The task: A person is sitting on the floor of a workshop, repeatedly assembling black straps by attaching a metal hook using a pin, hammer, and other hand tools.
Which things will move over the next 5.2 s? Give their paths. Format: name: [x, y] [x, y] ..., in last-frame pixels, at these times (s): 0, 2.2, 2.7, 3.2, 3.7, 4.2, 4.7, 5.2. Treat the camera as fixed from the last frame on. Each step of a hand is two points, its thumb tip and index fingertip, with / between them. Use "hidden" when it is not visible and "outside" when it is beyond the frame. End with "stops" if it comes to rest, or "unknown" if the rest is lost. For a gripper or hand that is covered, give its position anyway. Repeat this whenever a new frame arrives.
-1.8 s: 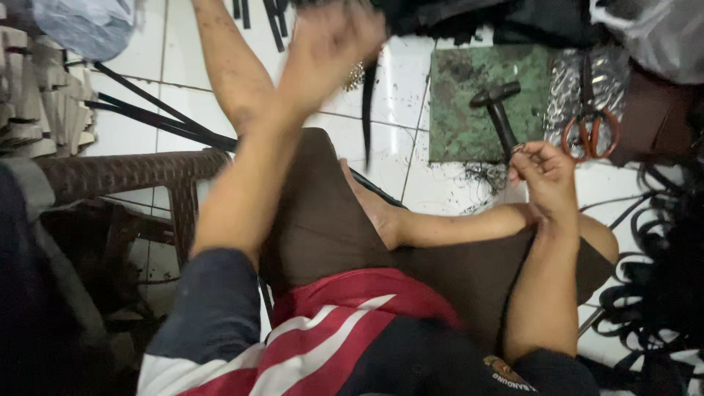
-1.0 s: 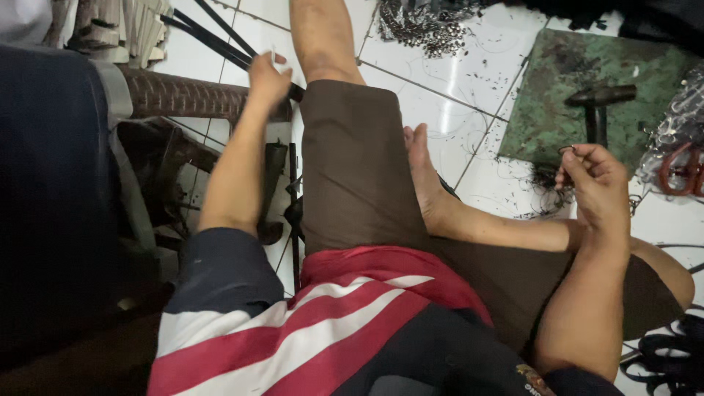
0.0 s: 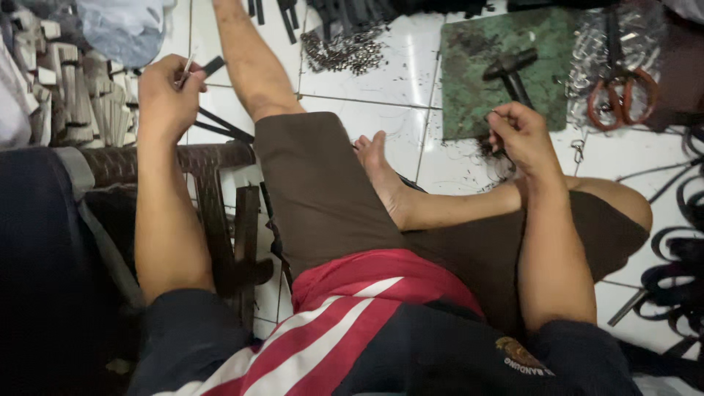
black strap: [209, 68] [466, 370] [412, 221] [437, 65] [505, 10] [499, 27] [498, 26] [494, 35]
metal hook: [489, 117] hidden hidden [502, 89] [494, 92] [490, 100] stops
metal pin: [187, 68] hidden [421, 120] [452, 73] [457, 79] [460, 85] [457, 86] [459, 91]
left hand: [203, 80]/[206, 83] outside/[173, 27] [424, 123]/[434, 94] [466, 84]/[466, 86] [471, 90]/[474, 89] [473, 96]/[474, 97] [471, 96]/[470, 97] [466, 104]/[470, 102]
right hand: [491, 117]/[494, 118] [545, 228]/[534, 231] [471, 135]/[466, 138] [509, 86]/[496, 82] [494, 88]/[487, 87] [493, 94]/[493, 90] [487, 105]/[491, 94] [488, 100]/[494, 94]

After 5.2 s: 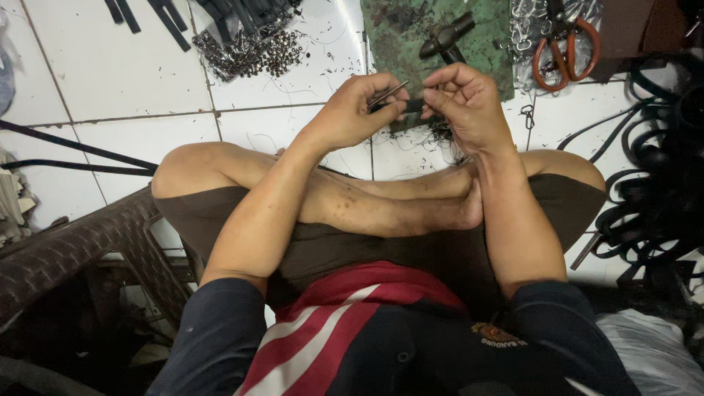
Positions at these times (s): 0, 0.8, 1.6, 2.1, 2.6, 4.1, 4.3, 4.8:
black strap: [412, 106] [411, 108] [414, 101] [408, 89] [407, 89] [401, 81] [404, 80] [408, 84]
metal hook: [427, 96] [423, 103] [422, 101] [419, 88] hidden [407, 80] [411, 77] [415, 82]
metal pin: [389, 93] [390, 101] [389, 91] [385, 87] [387, 82] [388, 67] [386, 67] [386, 77]
orange-handled scissors: [563, 33] [563, 33] [563, 33] [563, 33] [563, 33] [486, 121] [497, 141] [438, 156]
left hand: [401, 107]/[404, 105] [408, 110]/[412, 111] [406, 104]/[404, 86] [401, 95]/[407, 88] [404, 90]/[404, 87] [400, 80]/[402, 79] [398, 81]/[404, 77] [401, 86]/[408, 82]
right hand: [424, 94]/[429, 85] [420, 96]/[425, 89] [413, 102]/[412, 96] [421, 93]/[421, 87] [523, 49]/[531, 31] [488, 149]/[491, 103] [493, 163]/[494, 129] [433, 177]/[421, 146]

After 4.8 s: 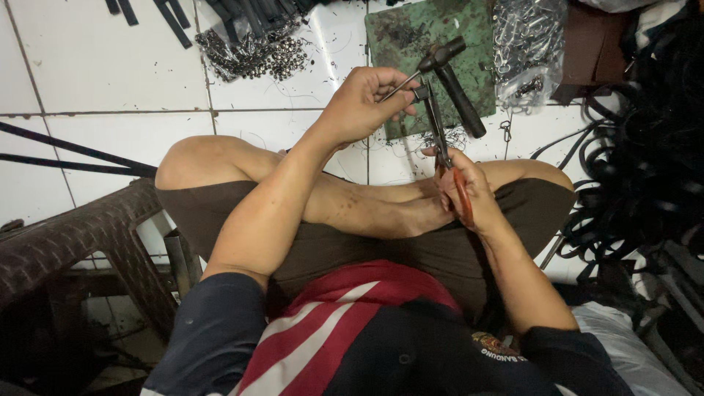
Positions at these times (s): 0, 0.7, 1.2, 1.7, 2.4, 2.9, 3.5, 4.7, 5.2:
black strap: [419, 93] [418, 95] [414, 89] [410, 89] [399, 85] [411, 114] [398, 152] [335, 105] [314, 118]
metal hook: [426, 92] [424, 93] [421, 88] [416, 87] hidden hidden [411, 145] [464, 105] [419, 123]
metal pin: [399, 86] [399, 88] [396, 83] [394, 83] [381, 82] [391, 101] [390, 128] [145, 96] [390, 121]
orange-handled scissors: [445, 160] [441, 157] [459, 147] [470, 126] [534, 75] stops
left hand: [414, 95]/[419, 92] [412, 94]/[419, 96] [407, 92]/[416, 86] [404, 90]/[411, 86] [392, 90]/[390, 78] [406, 115]/[406, 110] [409, 142]/[402, 138] [161, 100]/[154, 115] [407, 129]/[405, 128]
right hand: [442, 178]/[425, 152] [438, 167]/[426, 151] [450, 168]/[461, 140] [466, 151]/[472, 115] [523, 87]/[540, 56] [429, 105]/[418, 94] [405, 151]/[405, 147] [459, 106]/[459, 110] [416, 128]/[421, 132]

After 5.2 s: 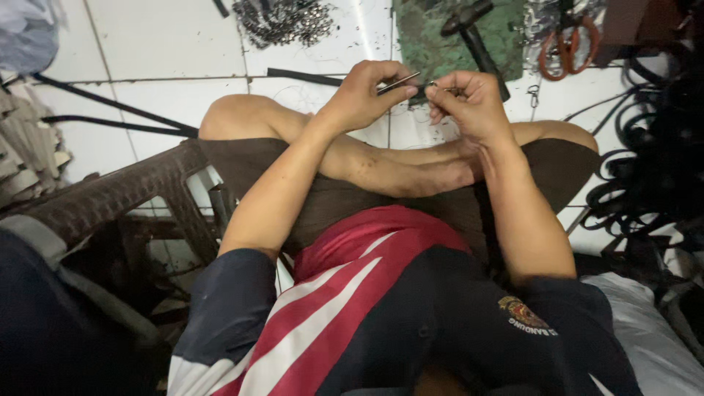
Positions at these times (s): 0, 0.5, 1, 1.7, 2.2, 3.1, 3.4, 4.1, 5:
black strap: [330, 80] [377, 81] [322, 56] [395, 52] [339, 64] [343, 64] stops
metal hook: [431, 85] [435, 73] [424, 55] [425, 57] [428, 56] stops
metal pin: [399, 81] [359, 74] [212, 49] [373, 34] [402, 41] [409, 43] [411, 42] [411, 58] [412, 66]
left hand: [416, 89]/[415, 89] [373, 82]/[360, 88] [230, 57]/[221, 58] [394, 55]/[386, 43] [406, 54]/[404, 50] [408, 55]/[407, 51] [407, 56]/[408, 52] [401, 64]/[402, 59] [399, 65]/[404, 60]
right hand: [427, 90]/[433, 94] [430, 74]/[434, 76] [412, 52]/[412, 55] [411, 54]/[420, 59] [415, 56]/[428, 60] stops

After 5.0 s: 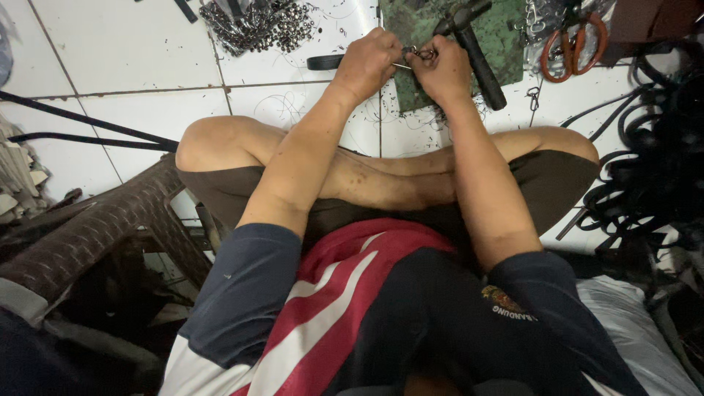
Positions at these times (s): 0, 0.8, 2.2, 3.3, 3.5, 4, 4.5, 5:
black strap: [327, 62] [326, 62] [326, 65] [328, 66] [328, 66] [334, 66] [337, 66] [342, 64]
metal pin: [401, 66] [399, 62] [387, 38] [391, 41] [391, 41] [396, 44] [404, 46] hidden
dark hammer: [476, 55] [476, 55] [476, 55] [476, 55] [476, 55] [476, 55] [469, 37] [426, 69]
left hand: [388, 65]/[393, 60] [386, 65]/[396, 59] [394, 43]/[398, 42] [399, 47]/[400, 45] [398, 47]/[401, 45] [400, 51]/[403, 53] [405, 56]/[400, 60] [397, 66]/[405, 57]
right hand: [408, 56]/[424, 61] [409, 53]/[422, 60] [404, 52]/[419, 60] [405, 54]/[419, 60] [403, 53]/[418, 60] [407, 55]/[420, 61] [464, 48]/[480, 35] [422, 81]/[437, 75]

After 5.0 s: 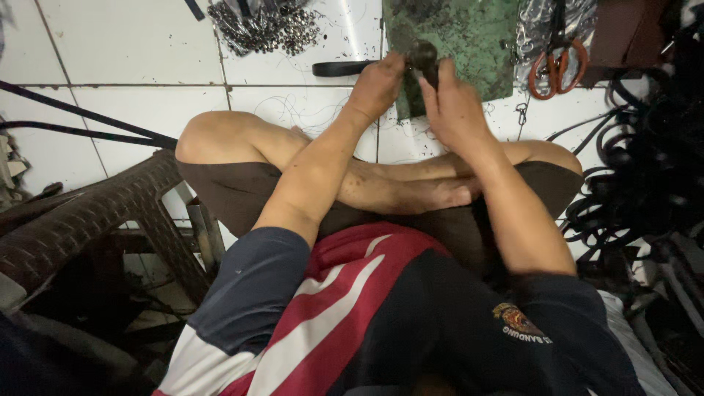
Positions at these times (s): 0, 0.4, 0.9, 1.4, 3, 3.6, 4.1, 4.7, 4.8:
black strap: [342, 68] [340, 66] [345, 69] [377, 64] hidden hidden hidden hidden hidden
black strap: [86, 133] [86, 133] [86, 133] [86, 133] [86, 133] [71, 123] [212, 76] [436, 56] [436, 60]
metal pin: hidden hidden hidden hidden hidden hidden [201, 54] [402, 54] [403, 56]
dark hammer: [427, 72] [446, 48] [482, 55] stops
left hand: [395, 73]/[403, 65] [399, 74]/[410, 63] [398, 74]/[409, 65] [371, 26]/[376, 32] unknown
right hand: [422, 82]/[436, 78] [441, 56]/[458, 50] [427, 62]/[418, 58] [410, 63]/[411, 54] [440, 71]/[435, 72] [442, 70]/[437, 71] [442, 72]/[438, 68] [431, 64]/[429, 52] [431, 62]/[428, 50]

